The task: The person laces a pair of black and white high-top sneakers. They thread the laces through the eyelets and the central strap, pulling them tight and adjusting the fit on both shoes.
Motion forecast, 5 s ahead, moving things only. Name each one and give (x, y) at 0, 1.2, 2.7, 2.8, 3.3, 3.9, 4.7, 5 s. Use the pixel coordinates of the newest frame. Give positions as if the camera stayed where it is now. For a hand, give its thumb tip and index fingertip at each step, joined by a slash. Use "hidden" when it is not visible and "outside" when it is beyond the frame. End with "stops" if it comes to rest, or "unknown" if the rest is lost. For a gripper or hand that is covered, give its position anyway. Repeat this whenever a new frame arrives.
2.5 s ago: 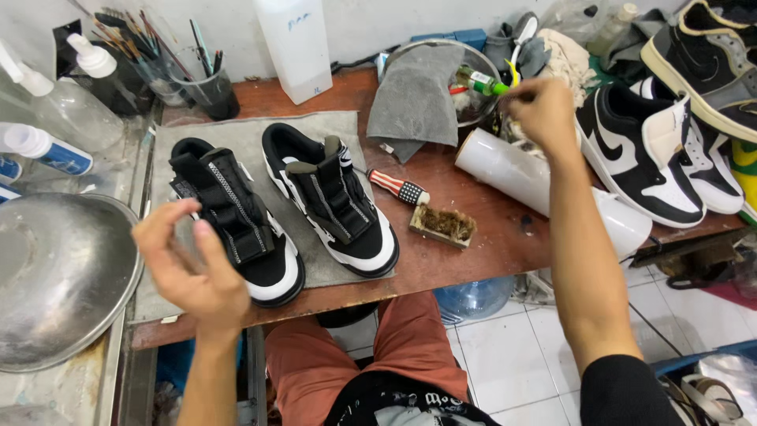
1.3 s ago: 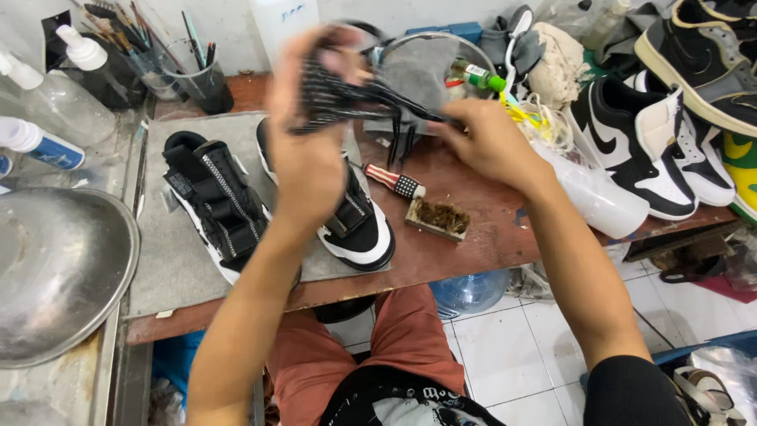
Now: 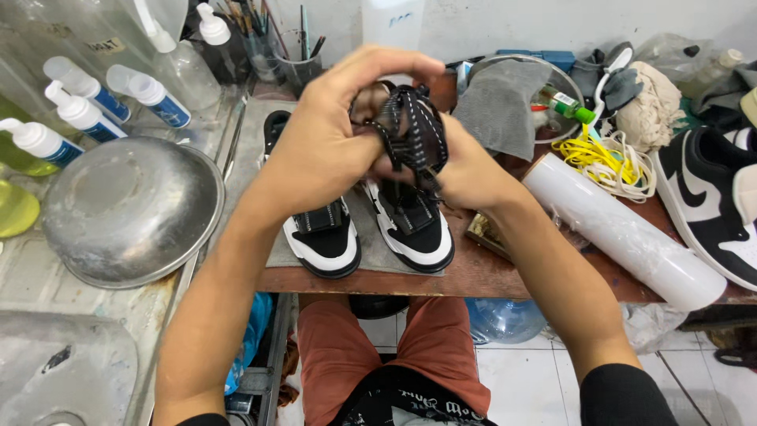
black and white sneaker: (317, 219) (317, 219) (317, 219) (317, 219) (317, 219) (298, 196) stops
black and white sneaker: (408, 213) (408, 213) (408, 213) (408, 213) (400, 190) (397, 137) (374, 142) (374, 142)
black speckled shoelace: (408, 124) (272, 172) (380, 231) (360, 266) (264, 173) (284, 165) (270, 169) (268, 175)
black speckled shoelace: (420, 148) (522, 175) stops
left hand: (371, 144)/(441, 72) (175, 182)/(273, 158) (382, 287)/(387, 201) (353, 256)/(389, 241) (231, 159)/(254, 161) (261, 146)/(247, 154) (286, 163)/(269, 158) (283, 169)/(254, 169)
right hand: (372, 166)/(362, 126) (365, 147)/(351, 133) (433, 155)/(339, 212) (330, 211)/(314, 182) (382, 191)/(400, 134) (394, 106)/(413, 94) (298, 132)/(294, 103) (313, 157)/(305, 130)

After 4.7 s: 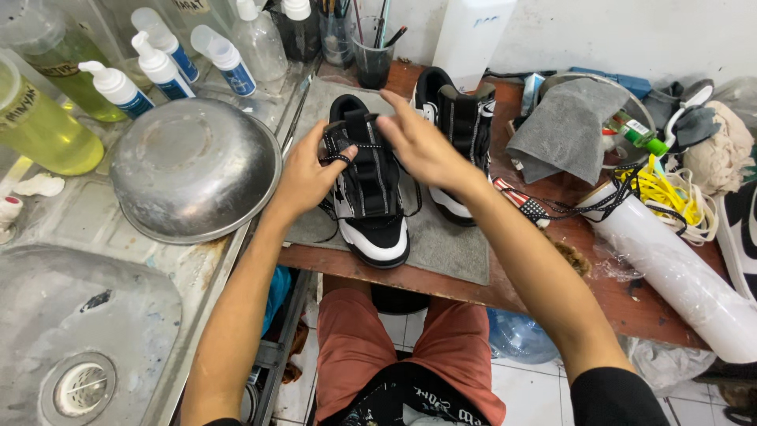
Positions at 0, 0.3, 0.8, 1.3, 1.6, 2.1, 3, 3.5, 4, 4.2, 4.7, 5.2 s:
black speckled shoelace: (349, 151) (344, 157) (342, 156) (405, 102) (435, 114) (390, 124) (393, 155) (441, 219) (301, 257) stops
wooden bristle brush: (570, 258) (570, 258) (570, 258) (570, 258) (570, 258) (570, 258) (570, 258) (570, 258) (570, 258) (554, 250) (554, 225) (359, 245)
left hand: (361, 148)/(343, 140) (355, 154)/(327, 149) (351, 148)/(349, 145) (301, 110)/(312, 95) (294, 109)/(303, 104) (313, 105)/(331, 126) (350, 162)/(370, 183) (374, 215)/(374, 199) (375, 184)/(372, 176) (376, 183)/(372, 178) (375, 185)/(372, 178) (370, 179)/(375, 174)
right hand: (380, 118)/(378, 89) (386, 146)/(385, 118) (381, 167)/(387, 163) (562, 104)/(545, 129) (640, 93)/(613, 144) (447, 158)/(464, 160) (424, 147)/(414, 150) (482, 138)/(433, 162) (493, 248)/(501, 219) (550, 282)/(557, 234) (546, 235)/(565, 197) (359, 266)/(348, 235)

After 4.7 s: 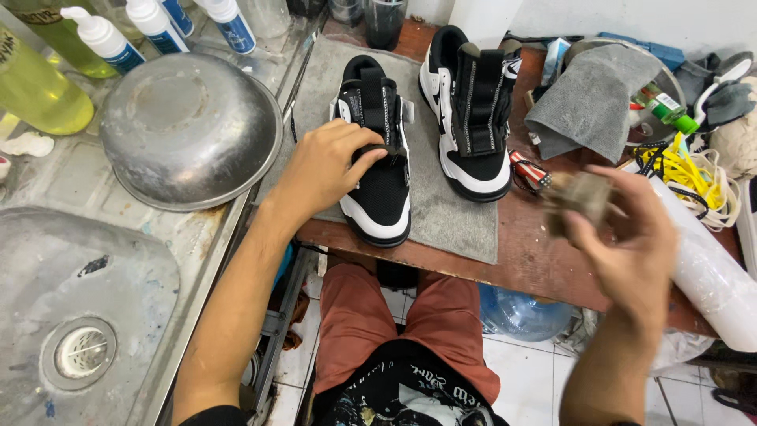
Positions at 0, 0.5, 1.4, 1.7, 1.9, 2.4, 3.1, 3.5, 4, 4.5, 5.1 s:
black speckled shoelace: (313, 250) (313, 250) (313, 250) (313, 250) (313, 250) (313, 250) (313, 250) (313, 250) (313, 250) (313, 250) (342, 195)
wooden bristle brush: (580, 204) (355, 213) (376, 262) (366, 253) (393, 176) (375, 270) (486, 197) (513, 203) (471, 191) (487, 216) (484, 213)
left hand: (383, 154)/(380, 145) (378, 147)/(384, 142) (381, 149)/(382, 144) (382, 152)/(382, 148) (381, 148)/(382, 143) (384, 152)/(388, 138) (374, 194)/(376, 188) (380, 176)/(381, 176) (356, 245)/(354, 237) (346, 282)/(348, 284) (210, 93)/(227, 109)
right hand: (566, 215)/(592, 173) (364, 240)/(352, 207) (374, 286)/(351, 252) (362, 271)/(348, 245) (383, 193)/(377, 155) (368, 295)/(348, 261) (488, 203)/(503, 162) (518, 201)/(534, 168) (482, 211)/(512, 160) (499, 237)/(518, 213) (469, 282)/(460, 295)

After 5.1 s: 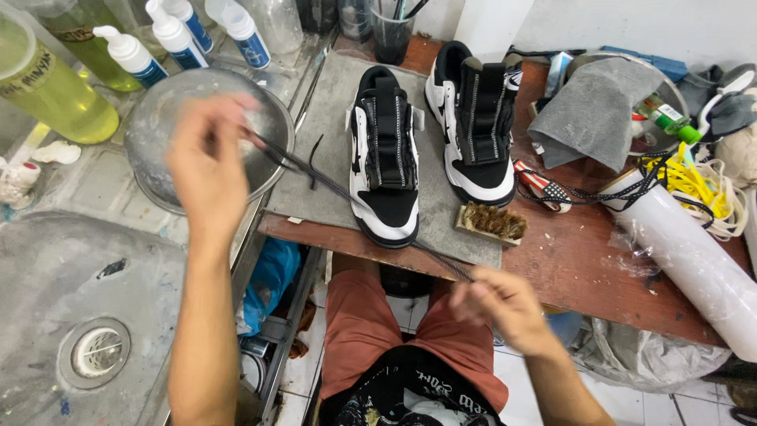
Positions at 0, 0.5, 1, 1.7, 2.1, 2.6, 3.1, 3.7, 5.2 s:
black speckled shoelace: (349, 199) (359, 180) (364, 142) (400, 128) (421, 186) (436, 198) (434, 202) stops
left hand: (230, 107)/(245, 121) (443, 236)/(444, 211) (248, 55)/(269, 73) (376, 142)/(401, 131) (393, 177)/(395, 168) (389, 186)/(393, 181) (402, 185)/(402, 176) (410, 189)/(407, 179) (404, 190)/(410, 173)
right hand: (472, 287)/(464, 300) (431, 214)/(430, 234) (486, 131)/(479, 163) (456, 82)/(426, 101) (466, 88)/(422, 107) (444, 111)/(424, 131) (428, 171)/(423, 165) (429, 183)/(425, 178) (429, 181)/(425, 172)

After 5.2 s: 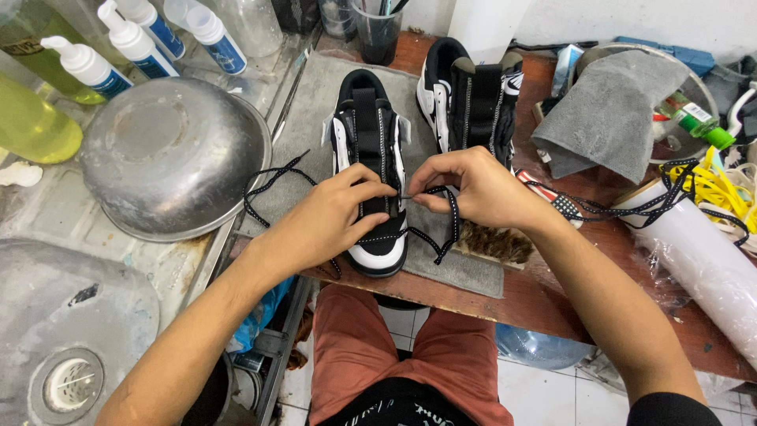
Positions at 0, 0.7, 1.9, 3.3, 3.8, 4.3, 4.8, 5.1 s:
black and white sneaker: (368, 172) (367, 172) (368, 172) (353, 177) stops
black speckled shoelace: (420, 234) (413, 232) (415, 233) (324, 248) (313, 250) (315, 248) (313, 255) (316, 255)
left hand: (386, 215)/(394, 195) (352, 207)/(377, 202) (391, 198)/(391, 194) (290, 167)/(307, 154) (315, 193)/(328, 182) (317, 213)/(337, 190) (325, 203)/(334, 185) (318, 201)/(332, 198)
right hand: (416, 203)/(411, 193) (413, 200)/(407, 191) (406, 203)/(401, 194) (370, 203)/(366, 195) (351, 206)/(346, 200) stops

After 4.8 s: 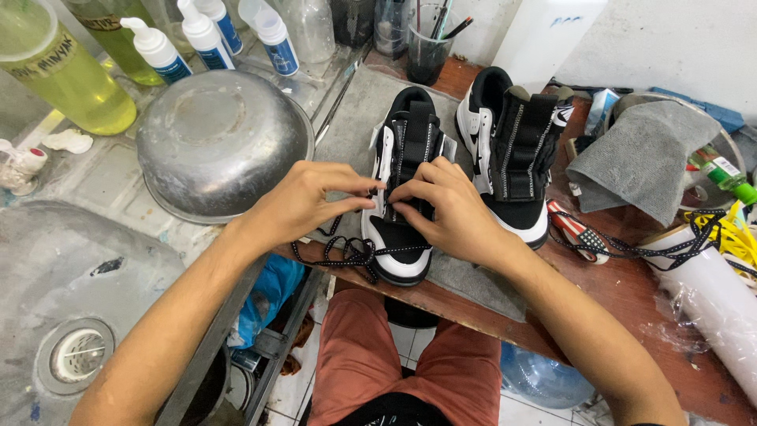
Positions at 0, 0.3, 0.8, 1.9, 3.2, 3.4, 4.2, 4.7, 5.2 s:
black speckled shoelace: (358, 251) (359, 251) (363, 249) (377, 252) (376, 256) (375, 257) (375, 257) (424, 228) (446, 241)
left hand: (375, 203)/(386, 188) (366, 201)/(379, 199) (372, 202)/(379, 200) (405, 196)/(410, 189) (398, 196)/(409, 190) (397, 198)/(407, 180) (356, 210)/(363, 203) (413, 206)/(418, 196) (392, 218)/(398, 206)
right hand: (397, 207)/(394, 201) (396, 208)/(392, 201) (395, 208)/(392, 201) (417, 181)/(414, 175) (442, 210)/(431, 191) (443, 205)/(436, 194) (410, 216)/(403, 209) (449, 194)/(447, 184) (449, 209)/(449, 202)

